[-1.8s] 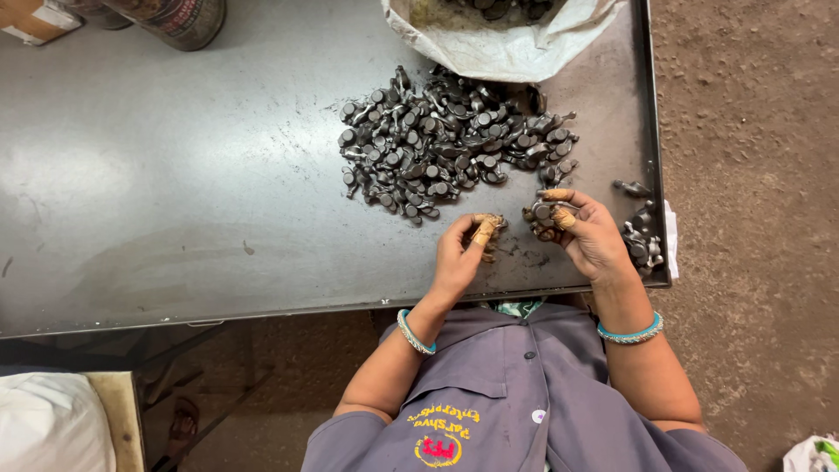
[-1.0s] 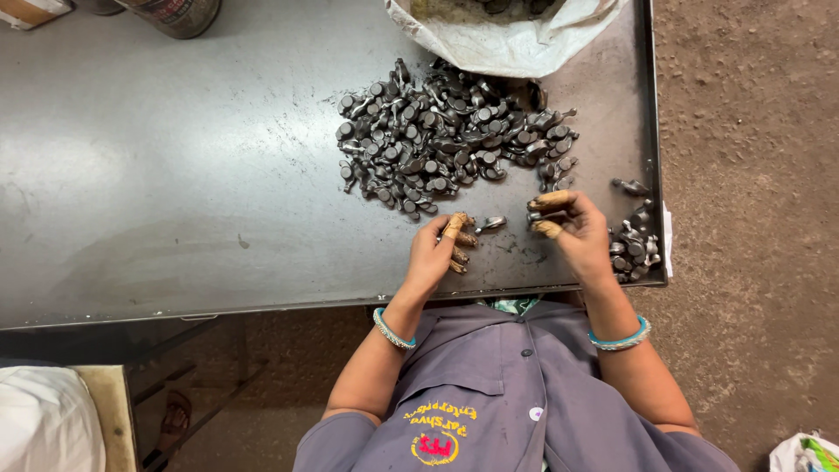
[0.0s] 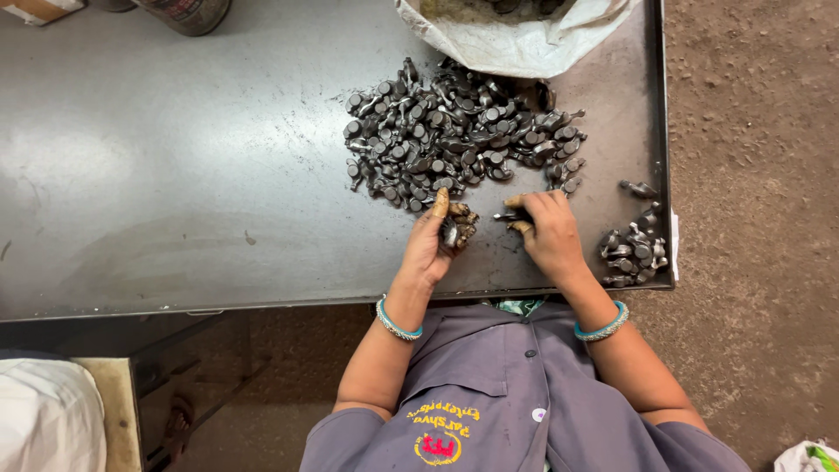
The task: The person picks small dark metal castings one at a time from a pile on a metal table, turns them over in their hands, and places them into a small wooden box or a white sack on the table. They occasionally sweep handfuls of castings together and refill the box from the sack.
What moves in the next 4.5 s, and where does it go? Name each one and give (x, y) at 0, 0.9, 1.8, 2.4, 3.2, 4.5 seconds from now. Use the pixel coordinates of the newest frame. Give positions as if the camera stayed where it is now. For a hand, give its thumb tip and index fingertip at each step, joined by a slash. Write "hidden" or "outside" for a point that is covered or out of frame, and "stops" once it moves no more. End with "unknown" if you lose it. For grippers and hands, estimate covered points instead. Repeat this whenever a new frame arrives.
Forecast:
dark metal casting: hidden (571, 164) (531, 217) (484, 240) hidden hidden
left hand: (440, 196)/(457, 209) (497, 168)/(519, 181) (522, 234)/(513, 215) (486, 203)/(502, 208) (497, 201)/(511, 210) (523, 227)/(517, 226)
right hand: (515, 226)/(514, 202) (548, 173)/(560, 146) (551, 214)/(544, 199) (524, 210)/(535, 190) (556, 217)/(543, 202) (556, 223)/(555, 204)

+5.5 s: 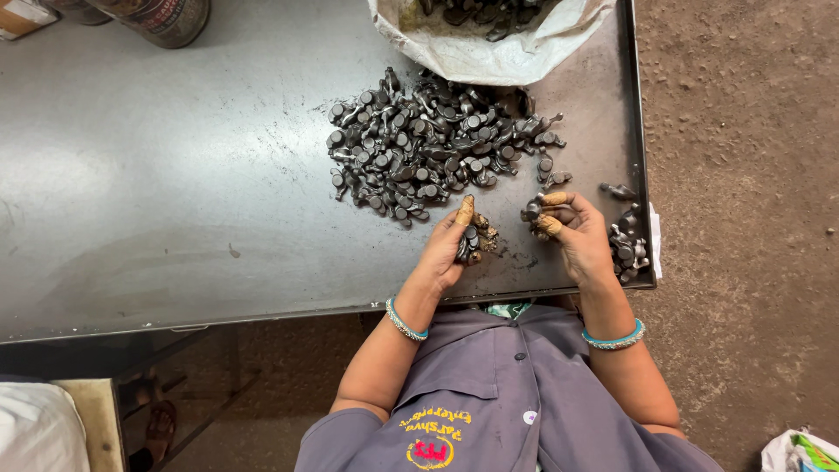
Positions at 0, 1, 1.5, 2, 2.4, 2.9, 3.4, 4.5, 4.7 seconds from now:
handful of dark metal castings: (473, 241) (480, 240) (495, 227) hidden hidden hidden hidden hidden hidden
dark metal casting: (556, 180) (539, 200) hidden hidden hidden hidden hidden hidden hidden
dark metal casting: hidden hidden hidden (543, 169) (519, 199) (414, 215) hidden hidden hidden
left hand: (467, 208)/(476, 216) (469, 206)/(486, 219) (486, 189)/(507, 197) outside (514, 187)/(517, 169) (405, 197)/(409, 187) (424, 229)/(390, 212) (464, 231)/(462, 219) (473, 240)/(469, 229)
right hand: (542, 218)/(547, 200) (549, 208)/(551, 185) (534, 196)/(541, 176) (550, 177)/(553, 153) (534, 202)/(532, 186) (467, 185)/(460, 140) (486, 208)/(469, 197) (509, 267)/(508, 241) (502, 265)/(501, 242)

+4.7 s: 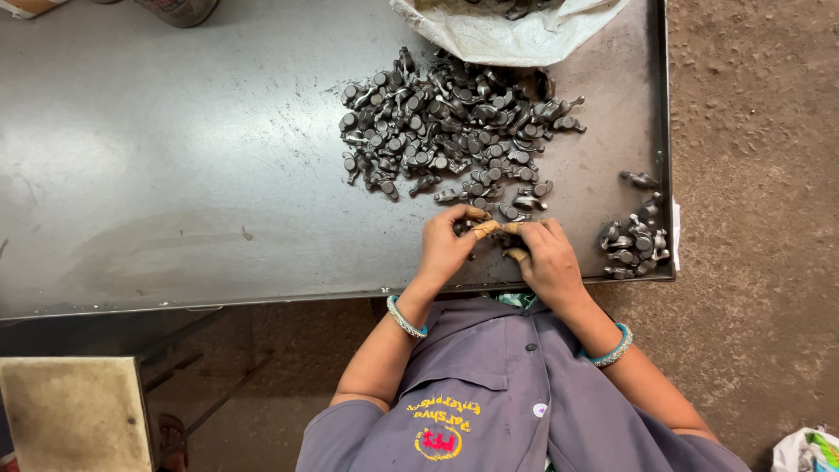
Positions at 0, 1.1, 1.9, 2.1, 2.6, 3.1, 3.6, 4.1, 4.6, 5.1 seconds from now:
dark metal casting: (506, 237) (527, 226) (449, 217) hidden hidden hidden hidden hidden hidden hidden
dark metal casting: hidden hidden (516, 218) (545, 218) (557, 223) hidden hidden hidden hidden hidden
handful of dark metal castings: hidden hidden hidden hidden hidden (481, 239) (484, 236) (499, 240) (471, 231) (483, 233)
dark metal casting: hidden hidden hidden hidden hidden (512, 205) (553, 221) hidden hidden hidden
dark metal casting: hidden hidden hidden hidden hidden hidden hidden hidden (535, 197) (557, 200)
left hand: (488, 226)/(483, 214) (505, 226)/(512, 226) (476, 214)/(464, 204) (485, 218)/(473, 206) (516, 232)/(514, 223) (489, 212)/(495, 209) (505, 227)/(508, 206) (495, 198)/(521, 213) (462, 192)/(479, 209) (477, 195)/(502, 207)
right hand: (517, 253)/(516, 229) (547, 224)/(542, 215) (516, 228)/(516, 209) (550, 228)/(562, 194) (574, 229)/(580, 198) (542, 216)/(525, 193) (568, 225)/(580, 201) (541, 219)/(545, 196) (539, 209)/(547, 188) (570, 199)/(552, 193)

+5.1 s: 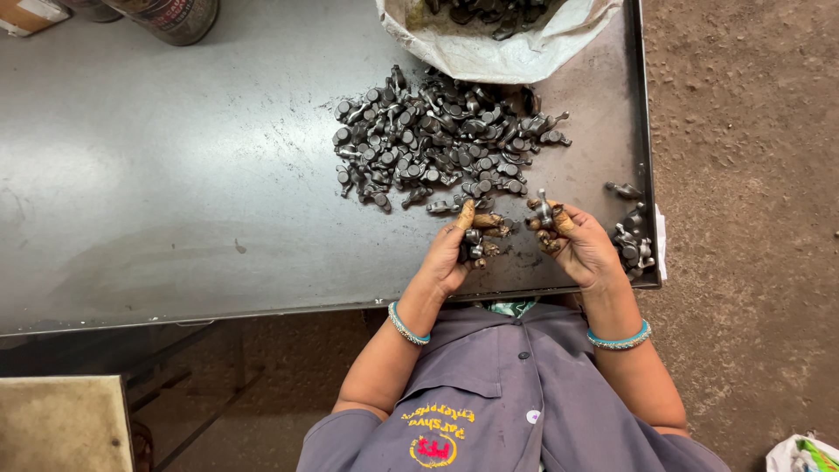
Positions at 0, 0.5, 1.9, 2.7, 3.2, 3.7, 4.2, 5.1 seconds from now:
handful of dark metal castings: (473, 244) (455, 236) hidden hidden hidden hidden hidden hidden
dark metal casting: hidden hidden hidden hidden hidden (510, 229) (543, 219) (508, 228)
left hand: (467, 208)/(491, 219) (440, 201)/(465, 212) outside (491, 238)/(490, 223) (466, 224)/(463, 215) (450, 234)/(440, 199) (505, 240)/(492, 214) (414, 210)/(398, 198)
right hand: (556, 211)/(539, 205) (508, 237)/(509, 213) (482, 205)/(464, 193) (528, 229)/(523, 210) (493, 221)/(478, 196) (502, 237)/(513, 221) (555, 217)/(536, 211) (502, 235)/(513, 213)

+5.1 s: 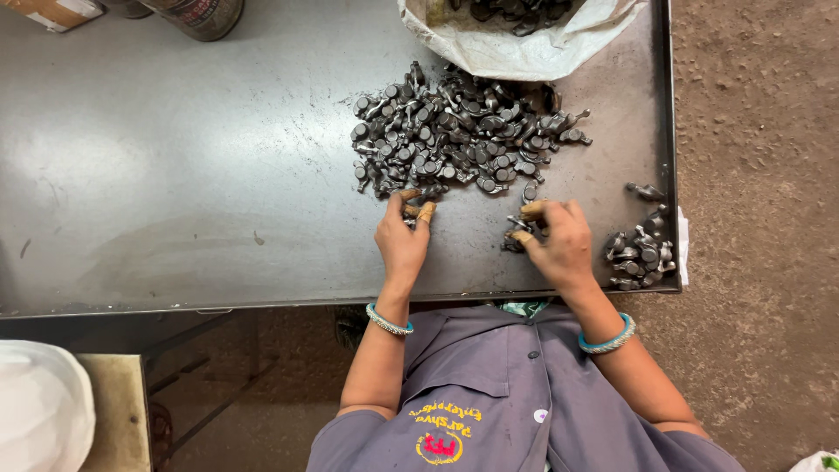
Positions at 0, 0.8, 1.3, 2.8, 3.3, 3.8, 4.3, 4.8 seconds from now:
dark metal casting: (524, 227) (800, 269) (791, 271) hidden hidden hidden hidden hidden
handful of dark metal castings: hidden hidden hidden (502, 242) (452, 221) (492, 241) (472, 233) (490, 246)
dark metal casting: hidden hidden hidden hidden hidden (535, 198) (542, 204) (545, 218)
left hand: (429, 206)/(414, 193) (460, 219)/(452, 208) (458, 218)/(449, 208) (488, 203)/(510, 223) (449, 191)/(460, 187) (490, 208)/(511, 214) (475, 207)/(486, 182) (500, 220)/(513, 199)
right hand: (517, 234)/(530, 212) (784, 244)/(804, 242) (799, 245)/(812, 246) (537, 227)/(530, 211) (519, 227)/(525, 206) (541, 224)/(532, 207) (541, 212)/(547, 189) (557, 221)/(553, 195)

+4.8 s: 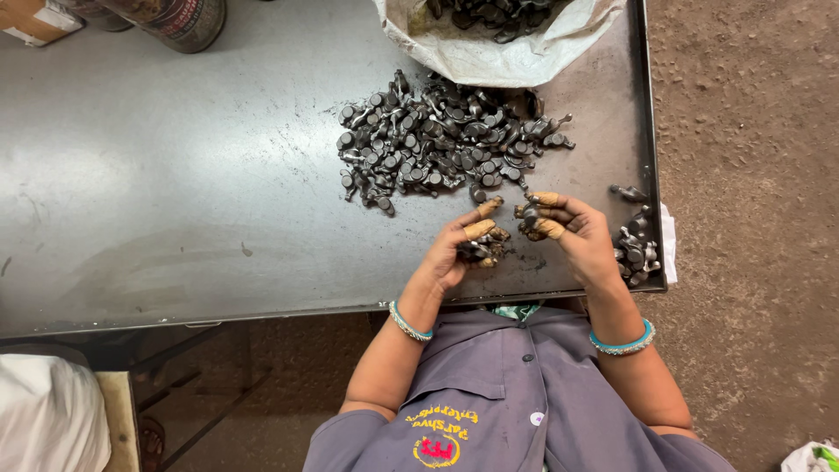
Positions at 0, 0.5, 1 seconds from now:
handful of dark metal castings: (477, 248) (448, 235) (455, 204)
left hand: (486, 222)/(498, 202) (429, 199)/(462, 204) (434, 161)/(467, 163)
right hand: (541, 222)/(537, 196) (491, 210)/(487, 185) (507, 198)/(504, 182)

